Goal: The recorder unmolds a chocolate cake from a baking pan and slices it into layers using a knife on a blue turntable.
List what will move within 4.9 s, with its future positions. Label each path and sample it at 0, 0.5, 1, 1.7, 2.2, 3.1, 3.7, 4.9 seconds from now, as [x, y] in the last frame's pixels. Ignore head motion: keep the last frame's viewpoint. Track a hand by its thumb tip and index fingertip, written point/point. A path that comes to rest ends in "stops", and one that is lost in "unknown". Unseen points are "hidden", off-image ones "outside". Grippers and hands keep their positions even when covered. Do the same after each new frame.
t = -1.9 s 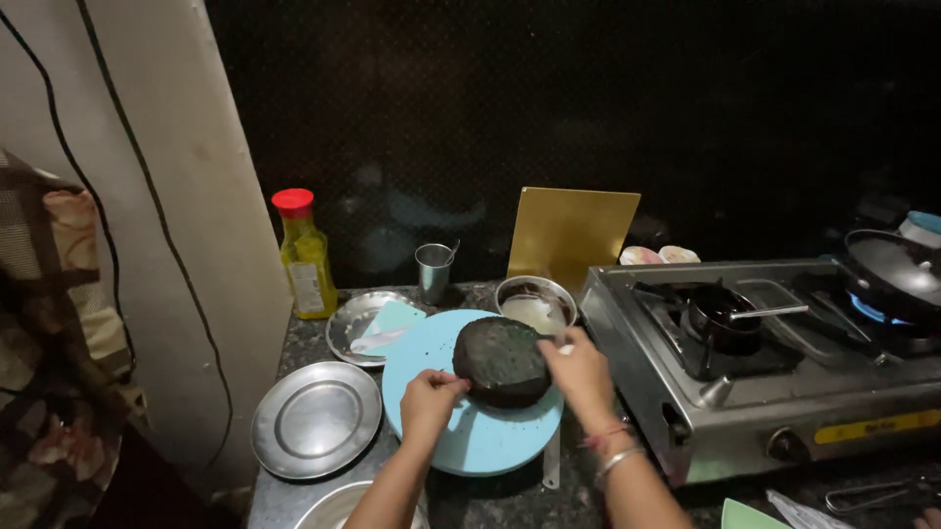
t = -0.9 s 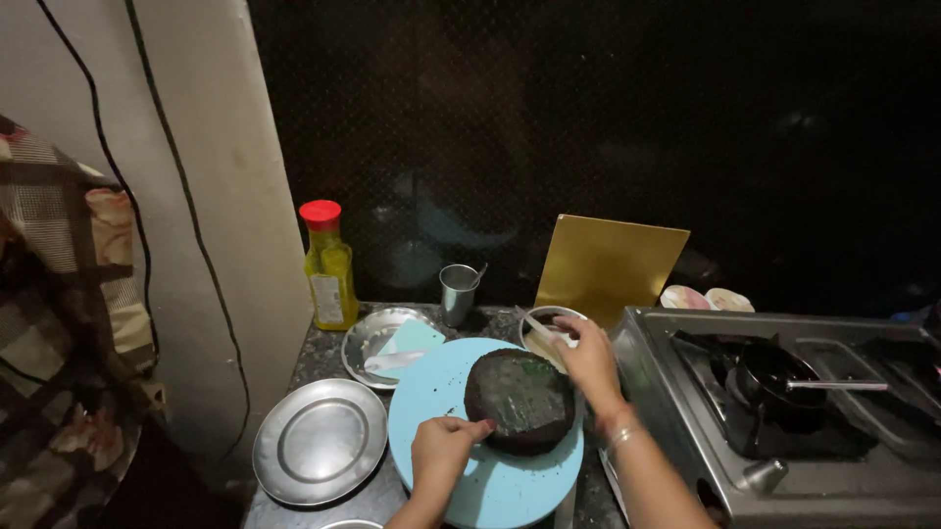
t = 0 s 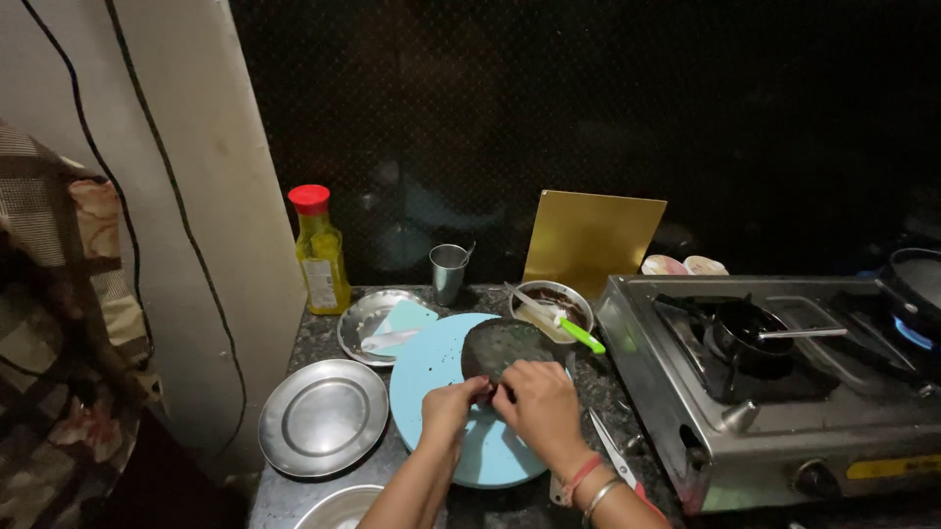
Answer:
round chocolate cake: [507, 360] [514, 363] [516, 362] [519, 361] [517, 365] [516, 374] [520, 380] [526, 383]
brown parchment paper liner: [507, 348] [529, 334] [565, 286] [585, 271] [563, 253] [569, 308] stops
left hand: [483, 382]/[485, 391] [482, 370]/[457, 374] [481, 371]/[456, 368] [488, 370]/[465, 366] [488, 370]/[463, 366] [481, 369]/[459, 364] [483, 371]/[462, 365] [484, 373]/[468, 369]
right hand: [497, 390]/[506, 386] [538, 323]/[532, 327] [591, 243]/[583, 246] [609, 224]/[611, 226] [575, 233]/[585, 223] [572, 402]/[563, 384] [574, 417]/[575, 406] [594, 282]/[596, 272]

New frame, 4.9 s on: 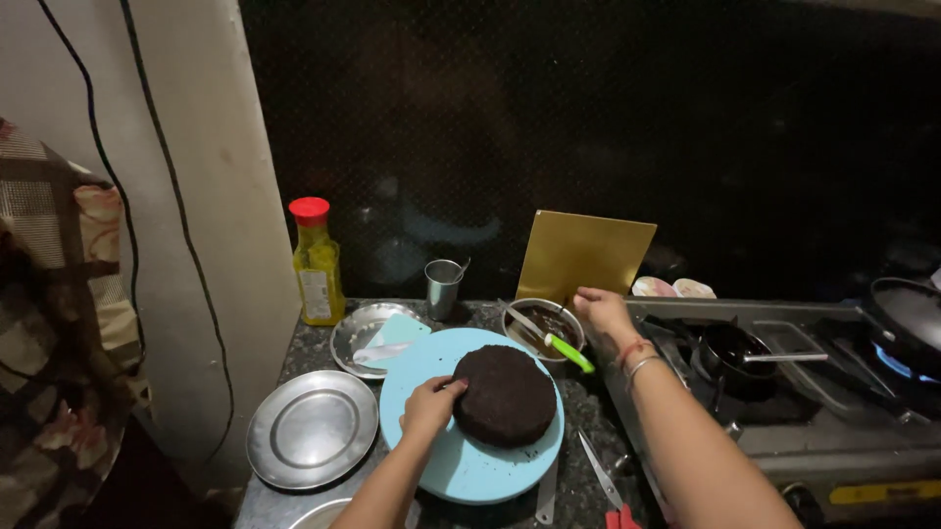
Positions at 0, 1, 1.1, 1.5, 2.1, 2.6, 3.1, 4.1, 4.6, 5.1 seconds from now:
round chocolate cake: [504, 395] [510, 392] [510, 393] [512, 394] [498, 373] [481, 390] [493, 393] [484, 387] [498, 396] [502, 390]
green-handled knife: [548, 338] [548, 338] [548, 338] [548, 338] [548, 338] [548, 338] [548, 338] [565, 299] [578, 432] outside
left hand: [464, 383]/[449, 380] [470, 385]/[456, 381] [471, 384]/[458, 382] [475, 381]/[461, 389] [472, 383]/[450, 347] [431, 407]/[457, 338] [492, 373]/[458, 341] [532, 390]/[504, 346] [506, 431]/[466, 359] [508, 424]/[456, 357]
right hand: [576, 298]/[578, 289] [566, 400]/[567, 408] [568, 398]/[566, 408] [567, 395]/[563, 400] [525, 376]/[535, 339] [537, 404]/[513, 365] [521, 374]/[522, 352] [545, 326]/[563, 314] [565, 388]/[548, 380] [559, 513]/[553, 464]

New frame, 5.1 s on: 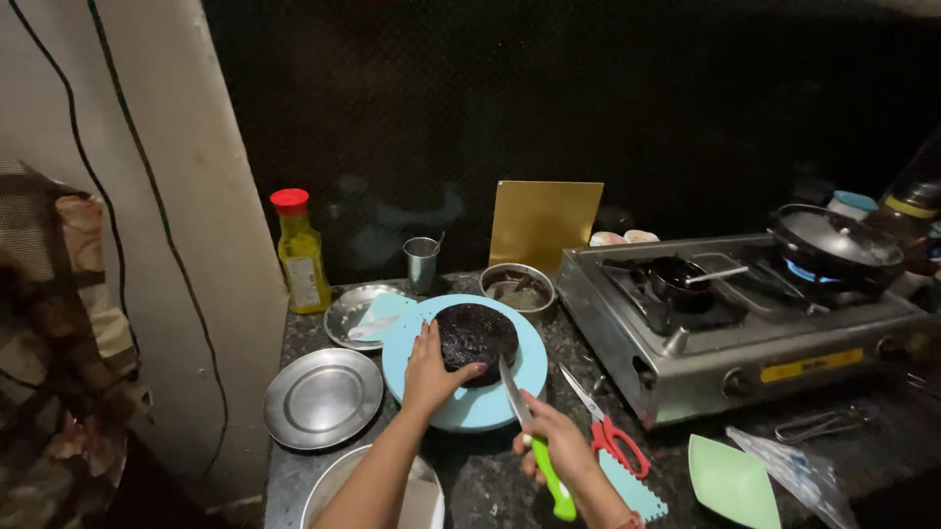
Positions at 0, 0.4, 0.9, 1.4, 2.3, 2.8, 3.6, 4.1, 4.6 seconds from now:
green-handled knife: [534, 438] outside outside [502, 523] hidden hidden hidden hidden outside
left hand: [482, 369]/[430, 321] [471, 356]/[434, 321] [470, 353]/[435, 320] [475, 355]/[435, 324] [486, 363]/[434, 336] [480, 364]/[420, 325] [479, 363]/[427, 332] [475, 362]/[428, 335] [473, 363]/[433, 341]

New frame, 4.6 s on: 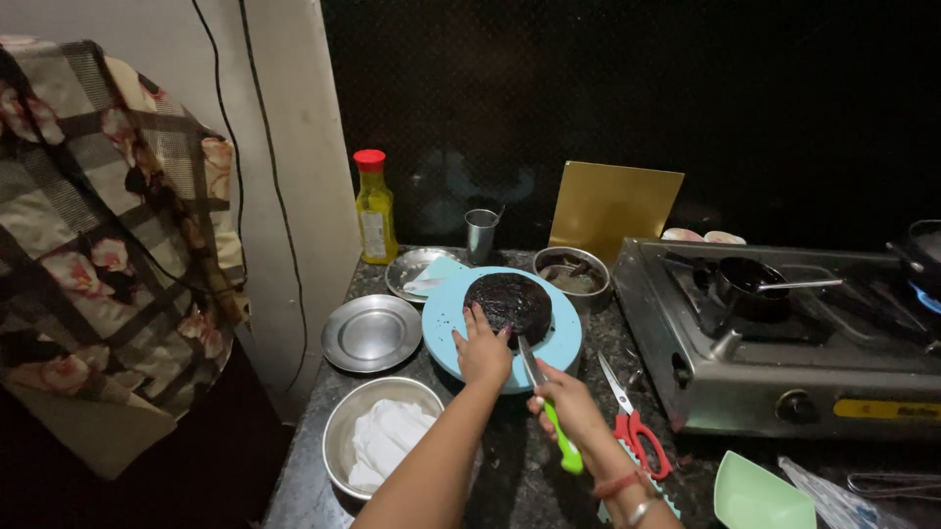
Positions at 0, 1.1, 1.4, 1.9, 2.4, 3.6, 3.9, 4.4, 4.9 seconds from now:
round chocolate cake: [507, 310] [511, 310] [506, 305] [501, 302] [506, 304] [496, 292] [489, 290] stops
green-handled knife: [545, 400] [538, 389] [525, 370] [525, 377] [546, 380] [515, 375] [512, 358] [518, 366] [518, 368]
blue cake turntable: [501, 328] [504, 327] [500, 324] [497, 322] [501, 323] [492, 311] stops
left hand: [508, 330]/[474, 305] [508, 322]/[472, 290] [501, 322]/[472, 294] [498, 325]/[475, 300] [496, 324]/[463, 287] [492, 309]/[470, 283] [486, 312]/[464, 288] stops
right hand: [542, 389]/[536, 359] [534, 376]/[530, 347] [521, 362]/[516, 331] [524, 368]/[521, 339] [544, 372]/[533, 342] [509, 365]/[505, 335] [509, 347]/[505, 322] [513, 357]/[511, 330] [514, 359]/[508, 330]

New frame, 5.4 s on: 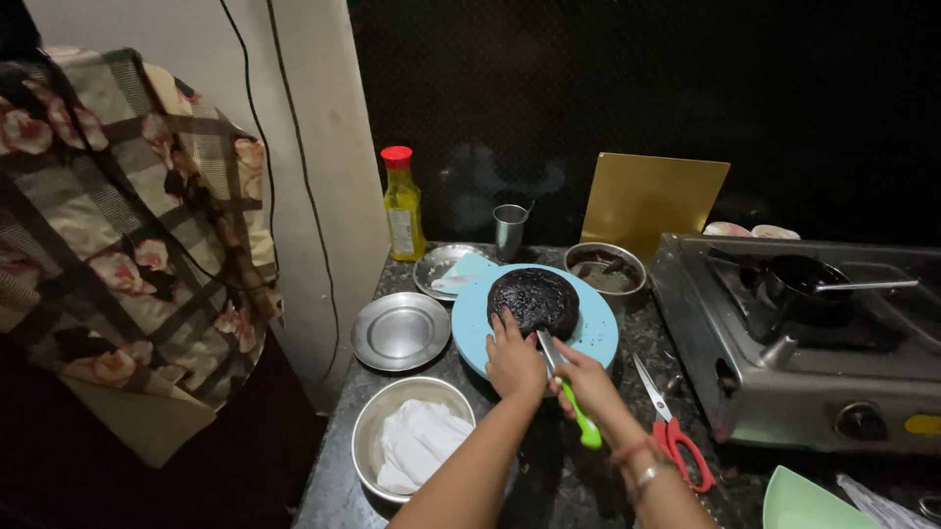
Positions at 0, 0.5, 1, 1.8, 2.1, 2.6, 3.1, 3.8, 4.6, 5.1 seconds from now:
green-handled knife: [563, 381] [574, 391] [570, 401] [564, 387] [575, 388] [567, 396] [556, 408] [565, 382] [565, 370] [582, 372]
left hand: [534, 335]/[504, 309] [519, 319]/[497, 290] [524, 331]/[491, 300] [529, 347]/[486, 311] [523, 353]/[487, 291] [528, 346]/[484, 301] [524, 338]/[486, 305] [511, 335]/[477, 287] [532, 339]/[492, 310] [542, 348]/[477, 304]
right hand: [558, 372]/[551, 340] [568, 379]/[562, 348] [565, 390]/[556, 356] [559, 375]/[553, 343] [569, 375]/[563, 346] [560, 381]/[553, 350] [548, 396]/[542, 362] [557, 365]/[558, 347] [555, 354]/[554, 338] [573, 356]/[564, 340]

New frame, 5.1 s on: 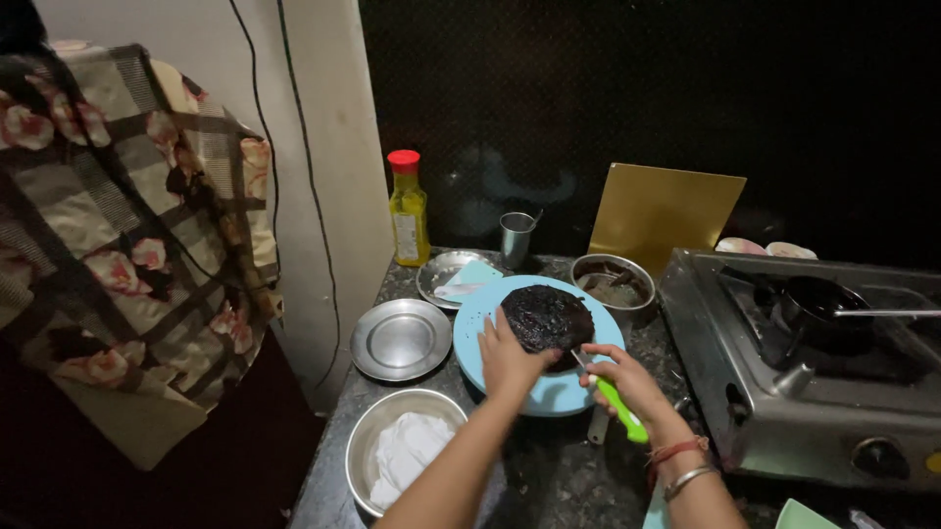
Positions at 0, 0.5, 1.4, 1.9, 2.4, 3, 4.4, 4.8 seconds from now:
green-handled knife: [600, 382] [601, 389] [575, 392] [584, 373] [560, 400] [623, 415] [553, 391] [553, 391]
left hand: [558, 356]/[494, 308] [552, 360]/[510, 295] [552, 341]/[504, 305] [535, 354]/[500, 286] [552, 345]/[504, 322] [518, 315]/[493, 306] [482, 294]/[511, 300] [487, 293]/[508, 302]
right hand: [591, 365]/[582, 348] [594, 370]/[586, 353] [569, 370]/[560, 352] [575, 353]/[582, 345] [551, 373]/[552, 370] [613, 401]/[618, 401] [544, 300]/[567, 304] [539, 297]/[544, 293]

